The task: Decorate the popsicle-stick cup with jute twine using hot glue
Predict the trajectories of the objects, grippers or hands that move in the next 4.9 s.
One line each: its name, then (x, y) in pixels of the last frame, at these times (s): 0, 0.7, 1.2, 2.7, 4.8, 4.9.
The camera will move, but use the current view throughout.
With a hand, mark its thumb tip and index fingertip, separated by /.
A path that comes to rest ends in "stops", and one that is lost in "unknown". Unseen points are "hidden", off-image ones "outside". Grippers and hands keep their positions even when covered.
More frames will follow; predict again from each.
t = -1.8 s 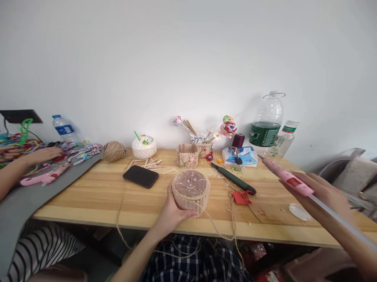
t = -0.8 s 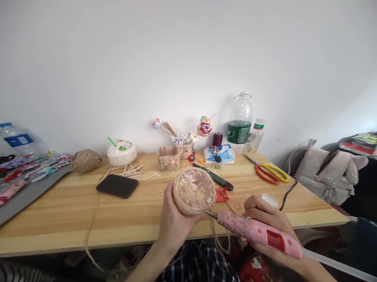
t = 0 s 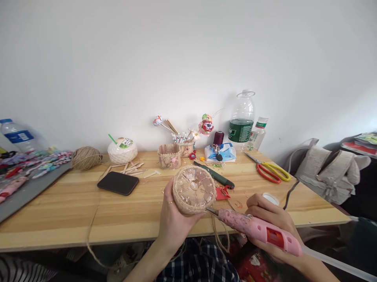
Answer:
round popsicle-stick cup: (194, 191) (193, 192) (192, 192) (177, 192) (184, 191) (184, 191)
pink hot glue gun: (259, 230) (263, 227) (265, 224) (241, 176) (239, 182) (239, 182)
small square popsicle-stick basket: (170, 157) (170, 157) (170, 157) (170, 157) (162, 153) (161, 154)
left hand: (201, 209)/(173, 179) (204, 213)/(174, 181) (204, 213)/(175, 182) (183, 211)/(158, 184) unknown
right hand: (248, 229)/(249, 230) (250, 226)/(254, 230) (252, 221)/(260, 229) (247, 178)/(243, 173) (162, 151)/(161, 147) (163, 146)/(162, 143)

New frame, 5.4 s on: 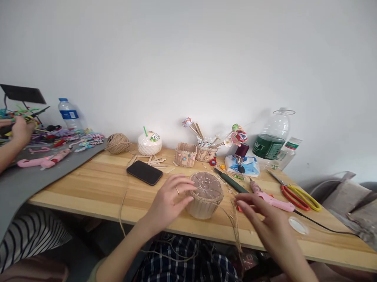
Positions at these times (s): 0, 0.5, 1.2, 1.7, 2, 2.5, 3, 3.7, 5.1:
round popsicle-stick cup: (204, 194) (203, 196) (202, 195) (200, 195) (200, 195) (199, 194) stops
jute twine strand: (234, 204) (218, 210) (219, 209) (221, 199) (222, 199) (222, 200) (224, 198) (225, 194) (219, 197)
left hand: (190, 196)/(196, 192) (197, 200)/(199, 196) (203, 200)/(207, 193) (206, 198)/(208, 198) (205, 200)/(207, 199) (208, 200)/(207, 198) (207, 199)/(206, 198) (206, 200)/(205, 199) (191, 209)/(207, 200)
right hand: (239, 202)/(235, 203) (221, 214)/(215, 213) (224, 211)/(220, 213) (225, 197)/(224, 201) (225, 198)/(225, 204) (225, 200)/(225, 206) (228, 197)/(228, 201) (224, 192)/(227, 195) (218, 196)/(224, 201)

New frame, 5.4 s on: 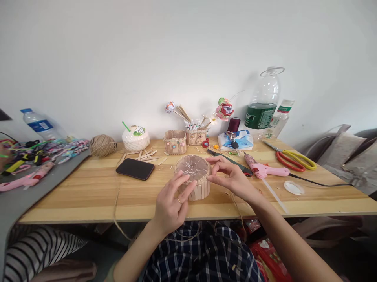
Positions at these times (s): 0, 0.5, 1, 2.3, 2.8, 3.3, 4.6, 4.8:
round popsicle-stick cup: (193, 177) (194, 177) (195, 178) (197, 176) (193, 175) (192, 176) (206, 175) (211, 175)
pink hot glue gun: (261, 170) (261, 170) (261, 170) (261, 170) (261, 170) (261, 170) (288, 198) (277, 204)
jute twine strand: (208, 178) (210, 178) (215, 201) (224, 174) (219, 175) (245, 208) stops
left hand: (181, 195)/(196, 182) (190, 191)/(176, 166) (194, 188)/(178, 164) (200, 183)/(204, 177) (197, 178)/(200, 176) (185, 177)/(182, 159) (217, 193)/(188, 165) (222, 193)/(192, 164)
right hand: (207, 177)/(215, 180) (209, 177)/(214, 181) (212, 204)/(211, 209) (212, 175)/(215, 180) (208, 174)/(211, 180) (274, 165)/(268, 162) (273, 209)/(263, 193) (274, 212)/(262, 198)

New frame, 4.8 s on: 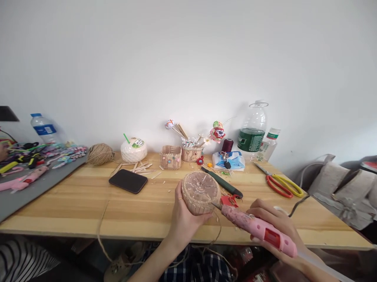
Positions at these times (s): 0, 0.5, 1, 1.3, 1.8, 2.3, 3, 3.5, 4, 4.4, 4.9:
round popsicle-stick cup: (200, 193) (203, 194) (204, 193) (204, 193) (203, 194) (202, 196) (201, 197) (200, 198) (189, 193) (186, 192) (184, 191)
pink hot glue gun: (258, 228) (254, 230) (252, 229) (254, 230) (257, 229) (260, 227) (262, 222) (262, 217) (251, 188) (230, 185) (232, 185)
jute twine strand: (219, 225) (219, 225) (219, 225) (219, 225) (219, 225) (219, 225) (219, 225) (219, 225) (219, 225) (219, 225) (193, 219)
left hand: (209, 213)/(183, 181) (212, 211)/(184, 180) (213, 210)/(185, 180) (212, 209)/(185, 180) (212, 211)/(185, 181) (211, 213)/(186, 184) (209, 214)/(186, 183) (209, 214)/(185, 184) (196, 207)/(173, 179) (191, 204)/(170, 178) (181, 202)/(170, 177)
right hand: (253, 236)/(245, 221) (252, 238)/(246, 225) (247, 233)/(245, 223) (247, 231)/(247, 224) (252, 232)/(251, 225) (254, 228)/(257, 226) (254, 224)/(261, 224) (253, 220)/(262, 224) (250, 192)/(251, 190) (241, 188)/(235, 178) (193, 221)/(193, 216)

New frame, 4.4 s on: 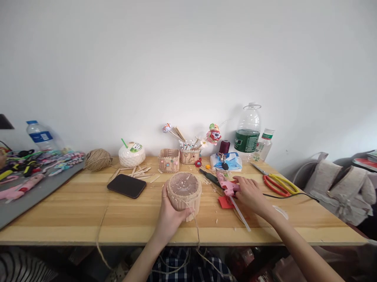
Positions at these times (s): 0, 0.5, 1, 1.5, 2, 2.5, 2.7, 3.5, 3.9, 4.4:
jute twine strand: (197, 227) (195, 220) (202, 203) (203, 197) (203, 196) (201, 193) (201, 191) (197, 197) (196, 205) (196, 205)
left hand: (190, 207)/(169, 182) (179, 205)/(168, 180) (184, 202)/(185, 195) (187, 200)/(184, 195) (183, 199)/(185, 196) (179, 198)/(184, 196) (179, 199)/(184, 197) (184, 199)/(177, 195) (178, 203)/(181, 198) (190, 205)/(191, 195)
right hand: (239, 189)/(233, 179) (191, 223)/(192, 218) (205, 201)/(205, 207) (204, 195)/(205, 200) (204, 194)/(205, 200) (204, 191)/(205, 195) (203, 189)/(204, 193) (199, 195)/(200, 199) (196, 203)/(199, 211) (197, 203)/(199, 210)

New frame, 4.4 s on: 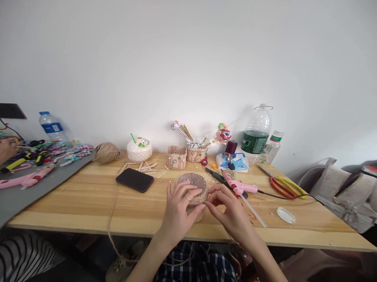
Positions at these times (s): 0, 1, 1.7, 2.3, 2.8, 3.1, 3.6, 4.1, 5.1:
jute twine strand: (206, 202) (206, 197) (206, 196) (204, 196) (202, 194) (202, 193) (193, 195) (193, 193) (190, 194)
left hand: (200, 202)/(202, 193) (196, 199)/(201, 195) (195, 198)/(201, 196) (189, 196)/(191, 193) (189, 197)/(192, 194) (189, 196)/(192, 195) (191, 194)/(193, 194) (190, 194)/(194, 193) (183, 189)/(181, 194)
right hand: (208, 201)/(210, 208) (210, 196)/(209, 201) (209, 196)/(209, 199) (204, 197)/(206, 197) (202, 194)/(204, 197) (203, 193)/(206, 194) (192, 194)/(195, 187) (192, 193)/(195, 188) (193, 194)/(193, 197)

